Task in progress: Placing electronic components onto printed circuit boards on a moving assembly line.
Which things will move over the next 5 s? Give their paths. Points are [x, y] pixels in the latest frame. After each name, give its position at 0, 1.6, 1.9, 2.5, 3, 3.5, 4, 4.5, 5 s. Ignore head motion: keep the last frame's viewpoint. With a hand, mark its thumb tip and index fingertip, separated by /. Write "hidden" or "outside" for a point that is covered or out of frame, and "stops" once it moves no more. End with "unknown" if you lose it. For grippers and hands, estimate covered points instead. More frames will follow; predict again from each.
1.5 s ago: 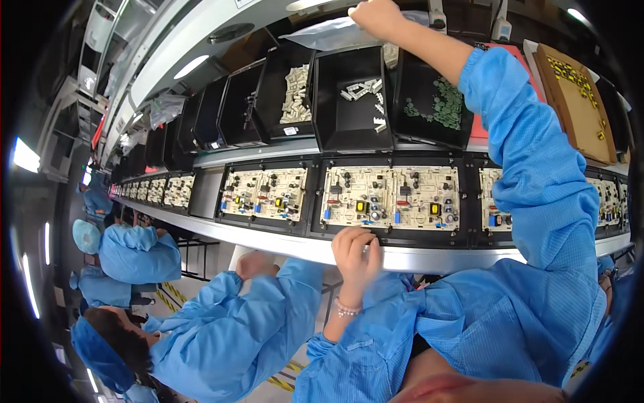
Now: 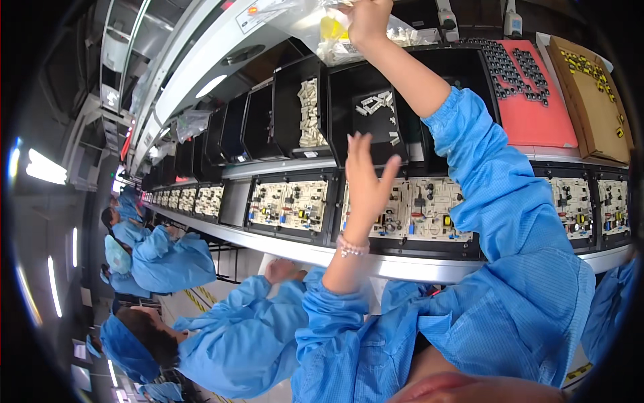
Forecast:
clear plastic parts bag with yellow label: [337, 28] [299, 159] [339, 140] [303, 114] [285, 129] [293, 120] [305, 114] [315, 111] [309, 122]
left hand: [397, 158]/[365, 133] [232, 138]/[230, 133] [275, 124]/[272, 119] [236, 153]/[211, 148] [246, 193]/[273, 160] [234, 144]/[245, 126] [241, 120]/[249, 108] [245, 109]/[253, 98] [243, 99]/[250, 89]
right hand: outside [460, 62]/[457, 49] [446, 76]/[437, 46] [330, 162]/[316, 134] [314, 174]/[289, 145] [359, 80]/[356, 65] [383, 71]/[379, 61] [325, 174]/[320, 181] [335, 162]/[321, 160]

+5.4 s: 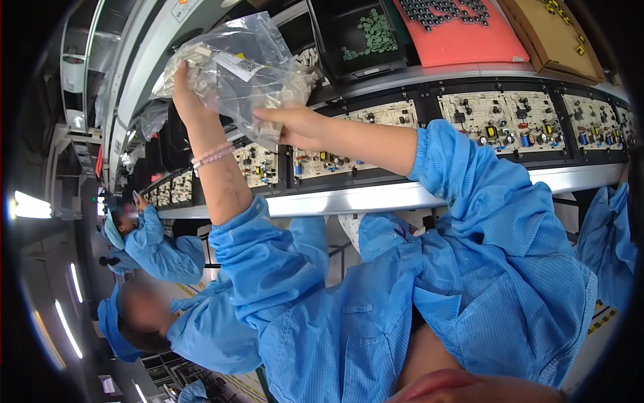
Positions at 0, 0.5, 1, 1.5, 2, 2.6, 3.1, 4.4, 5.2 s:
clear plastic parts bag with yellow label: [241, 79] [235, 78] [230, 77] [226, 79] [251, 62] [250, 70] [260, 63] [238, 51] [250, 26]
left hand: [184, 66]/[193, 58] [173, 86]/[179, 73] [164, 98]/[171, 84] [162, 94]/[170, 81] [189, 47]/[190, 46] [189, 56]/[191, 56] [180, 37]/[191, 33] [292, 63]/[269, 45] [314, 49]/[279, 52]
right hand: [261, 107]/[254, 107] [300, 70]/[284, 82] [280, 75]/[277, 73] [270, 82]/[264, 85] [257, 135]/[252, 136] [256, 142]/[258, 152] [265, 131]/[274, 150] [267, 52]/[271, 45] [258, 17]/[262, 13]

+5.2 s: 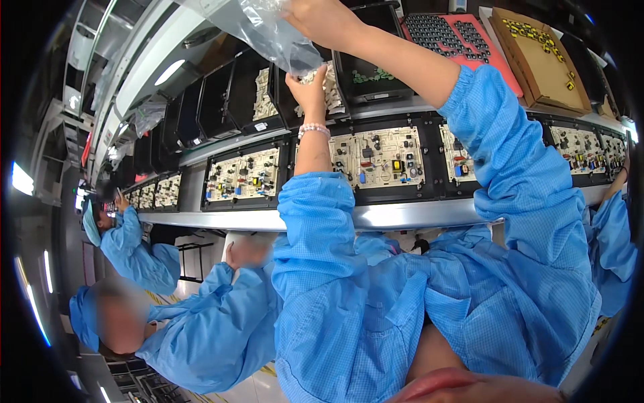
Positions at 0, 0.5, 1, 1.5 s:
clear plastic parts bag with yellow label: [274, 32] [259, 30] [301, 38] [376, 143]
left hand: [326, 67]/[290, 65] [263, 69]/[265, 48] [254, 77]/[247, 82] [250, 155]/[257, 144]
right hand: [292, 23]/[295, 20] outside outside [471, 59]/[447, 56]

